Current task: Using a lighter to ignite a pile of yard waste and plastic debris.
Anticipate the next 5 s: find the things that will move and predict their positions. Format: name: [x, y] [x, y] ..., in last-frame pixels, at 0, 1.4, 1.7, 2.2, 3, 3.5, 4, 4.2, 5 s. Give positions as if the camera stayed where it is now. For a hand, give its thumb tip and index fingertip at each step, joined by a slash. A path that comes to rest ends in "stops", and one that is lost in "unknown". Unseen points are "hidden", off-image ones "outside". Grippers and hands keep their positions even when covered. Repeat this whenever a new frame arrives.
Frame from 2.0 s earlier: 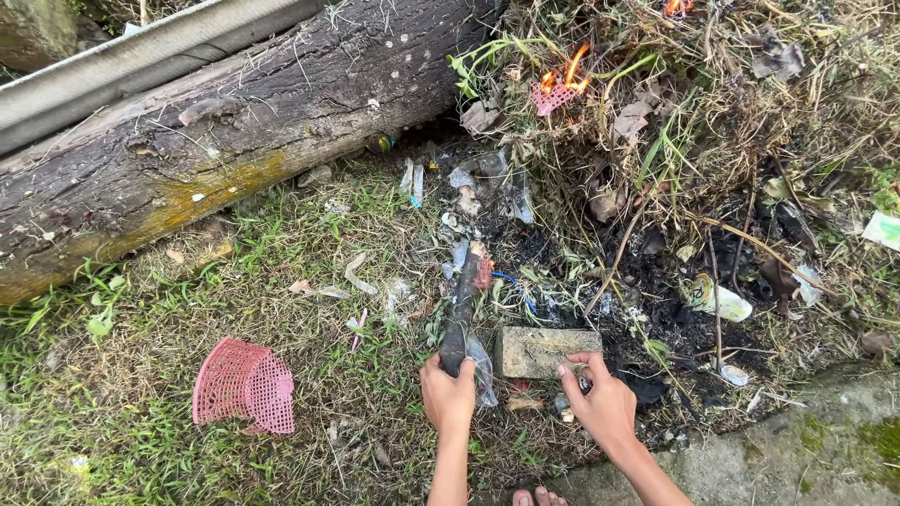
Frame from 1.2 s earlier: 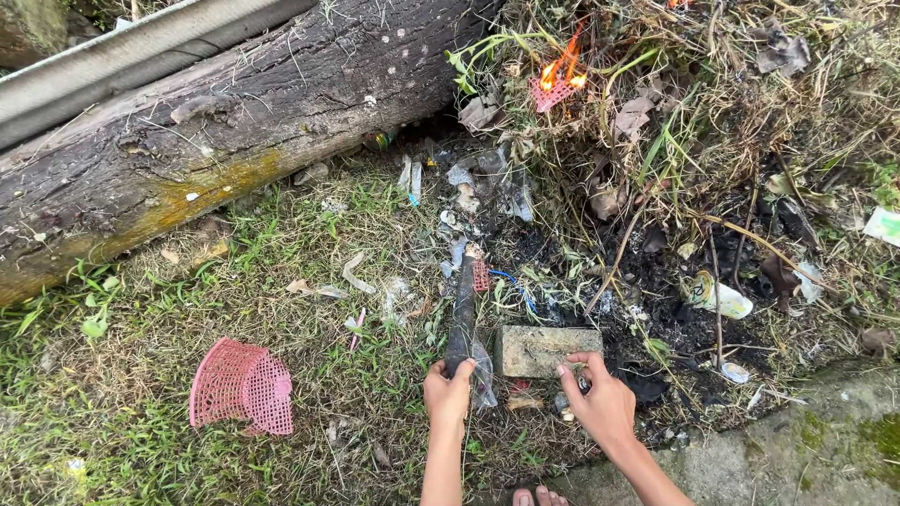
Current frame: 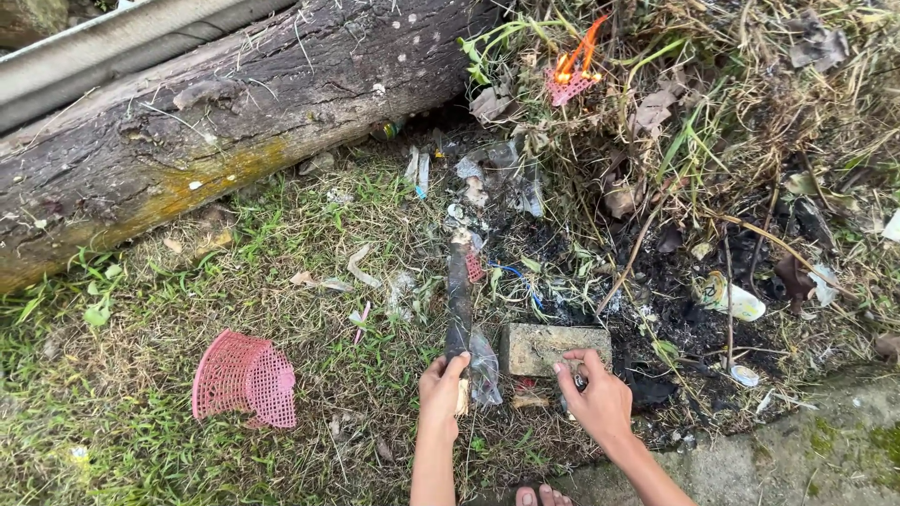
dark wooden stick with pink mesh scrap: [458, 301] [467, 308] [463, 305] [461, 308] [463, 306] [459, 307] [461, 300] [470, 298] [483, 265]
small dark lighter: [578, 381] [580, 382] [580, 382] [579, 383] [545, 334] [532, 306] [520, 278] [515, 282] [561, 329]
left hand: [465, 358]/[463, 357] [476, 360]/[442, 356] [472, 358]/[433, 349] [469, 361]/[429, 351] [472, 362]/[438, 353] [473, 362]/[438, 357] [473, 362]/[439, 355] [483, 355]/[456, 349] [496, 334]/[495, 332]
right hand: [560, 368]/[571, 355] [559, 369]/[570, 356] [558, 368]/[571, 356] [559, 369]/[572, 357] [529, 324]/[534, 316] [483, 286]/[495, 287] [500, 267]/[505, 262] [496, 267]/[501, 261] [547, 308]/[547, 293]

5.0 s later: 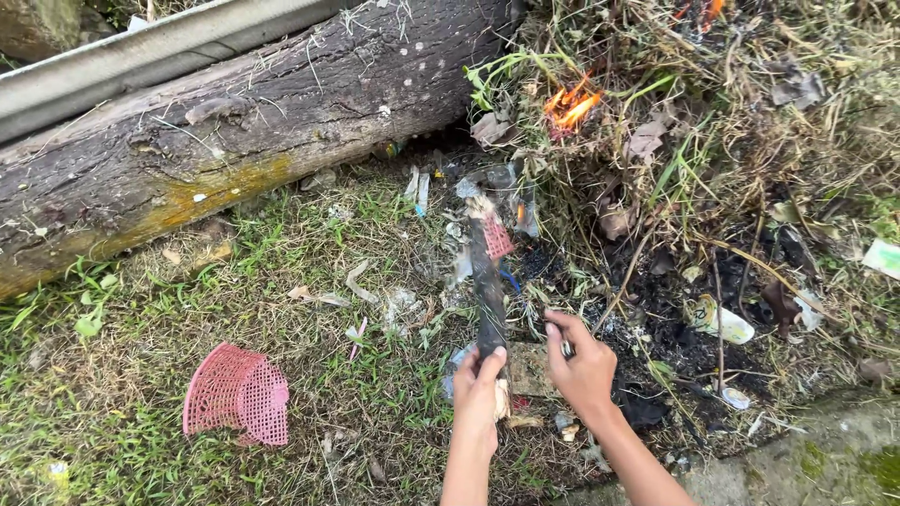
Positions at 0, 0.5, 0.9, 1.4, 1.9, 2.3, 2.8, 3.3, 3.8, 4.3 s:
dark wooden stick with pink mesh scrap: [488, 282] [485, 194] [503, 180] [474, 204] [468, 208] [486, 198] [500, 192] [497, 208] [532, 170] [534, 170]
small dark lighter: [565, 349] [572, 447] [584, 457] stops
left hand: [501, 352]/[499, 350] [504, 265]/[498, 266] [523, 245]/[508, 246] [496, 269]/[481, 268] [488, 271]/[469, 268] [508, 255]/[493, 255] [520, 252]/[507, 253] [523, 271]/[501, 266] [539, 245]/[502, 233] [535, 245]/[497, 231]
right hand: [551, 327]/[552, 312] [558, 427]/[555, 414] [572, 440]/[568, 422] [576, 440]/[571, 422] [570, 438]/[565, 425] [577, 443]/[571, 425] stops

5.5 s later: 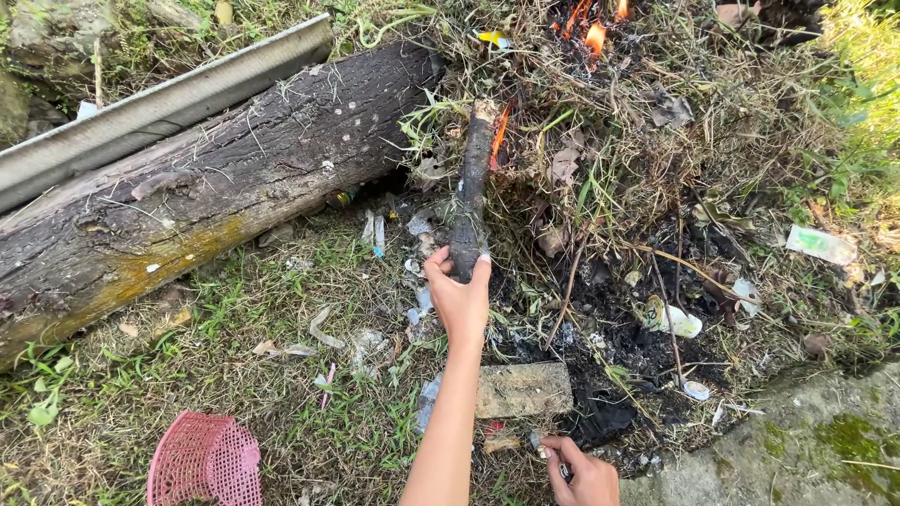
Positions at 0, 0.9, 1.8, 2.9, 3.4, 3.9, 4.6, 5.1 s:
dark wooden stick with pink mesh scrap: [471, 191] [473, 202] [434, 229] [419, 235] [425, 242] stops
small dark lighter: [564, 469] [575, 441] [581, 420] [580, 448] [625, 488] [622, 488] [627, 486] [620, 483]
left hand: [485, 258]/[447, 251] [485, 265]/[460, 259] [448, 299]/[440, 289] [412, 284]/[414, 287] [416, 283]/[427, 291] [419, 283]/[435, 290] [419, 281]/[431, 290] [419, 281]/[419, 289]
right hand: [552, 449]/[546, 436] [560, 423]/[556, 412] [565, 401]/[564, 388] [563, 440]/[555, 424] [607, 471]/[601, 451] [605, 472]/[597, 451] [608, 469]/[600, 450] [601, 467]/[591, 447]

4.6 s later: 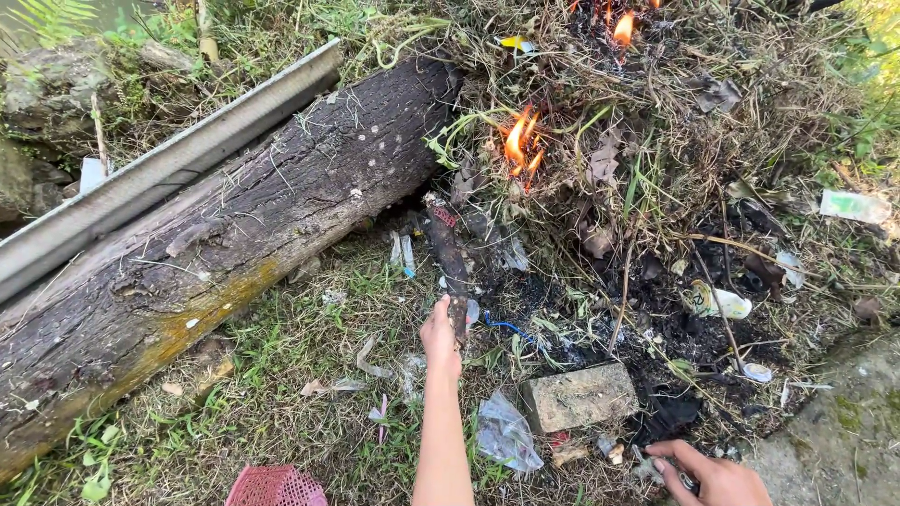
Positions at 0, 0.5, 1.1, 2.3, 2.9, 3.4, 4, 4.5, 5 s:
dark wooden stick with pink mesh scrap: [450, 260] [447, 259] [448, 262] [442, 261] [426, 291] [443, 239] [475, 207] [482, 212] [486, 215]
small dark lighter: [686, 478] [680, 477] [676, 475] [673, 475] [643, 456] [626, 449] [633, 448] stops
left hand: [444, 297]/[457, 305] [443, 297]/[444, 305] [443, 302]/[443, 301] [432, 300]/[438, 302] [419, 343]/[423, 339] [465, 308]/[450, 303] [491, 280]/[466, 274] [498, 278]/[471, 273] [501, 283]/[474, 277]
right hand: [664, 463]/[652, 445] [658, 463]/[643, 443] [654, 460]/[642, 442] [654, 462]/[642, 443] [619, 445]/[609, 427] [603, 438]/[592, 423] [613, 437]/[602, 423] stops

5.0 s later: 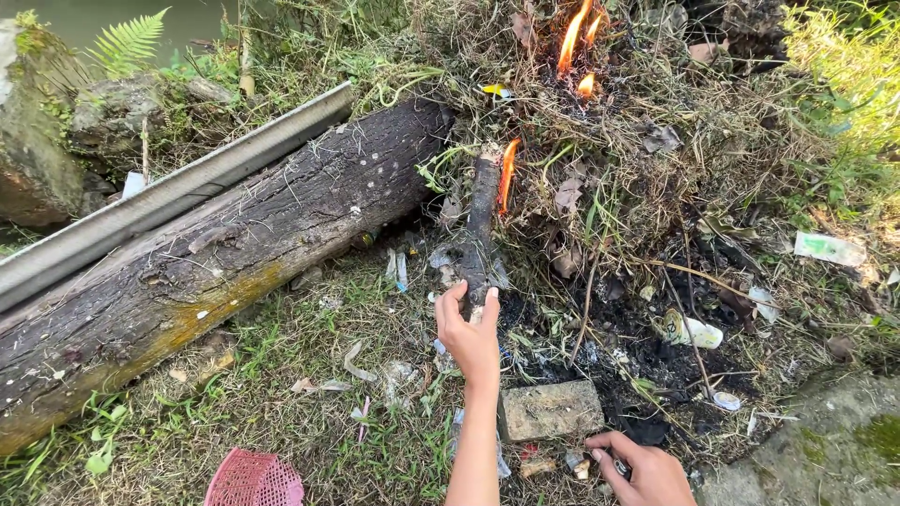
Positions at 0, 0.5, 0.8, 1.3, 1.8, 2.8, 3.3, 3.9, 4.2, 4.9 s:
dark wooden stick with pink mesh scrap: [480, 231] [482, 229] [481, 228] [481, 225] [481, 225] [487, 225] [491, 232] [494, 245] [498, 251] [487, 231]
left hand: [490, 293]/[466, 287] [493, 292]/[468, 284] [494, 291]/[468, 285] [494, 292]/[468, 285] [492, 293]/[469, 286] [488, 294]/[472, 289] [487, 295]/[477, 289] [476, 299]/[485, 299] [474, 303]/[487, 304] [483, 289]/[474, 282]

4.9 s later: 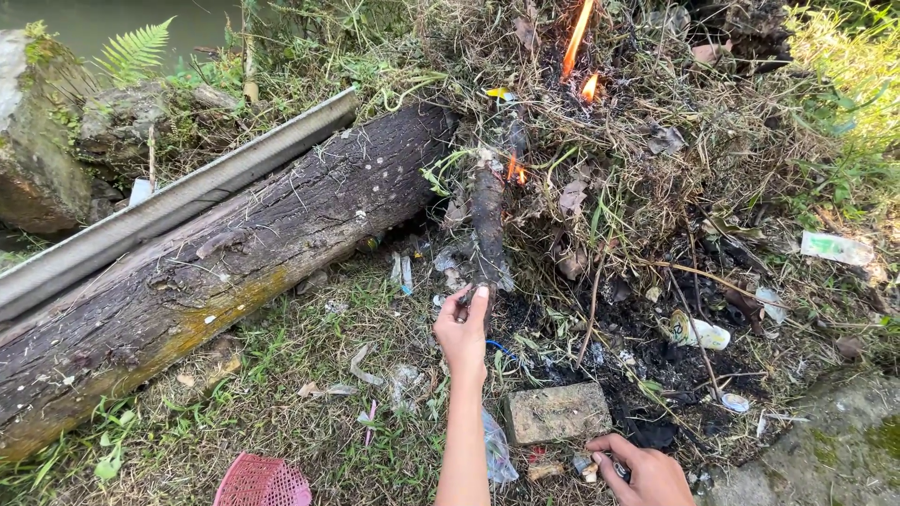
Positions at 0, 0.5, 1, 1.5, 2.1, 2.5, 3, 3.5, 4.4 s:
dark wooden stick with pink mesh scrap: [487, 235] [490, 236] [489, 239] [479, 251] [450, 276] [440, 288] [425, 310] [433, 310] [464, 316]
left hand: [483, 292]/[475, 285] [483, 295]/[476, 288] [471, 296]/[472, 291] [459, 306]/[465, 300] [428, 329]/[448, 326] [418, 344]/[439, 340] [422, 350]/[425, 353] [428, 362]/[422, 362] [454, 372]/[442, 364]

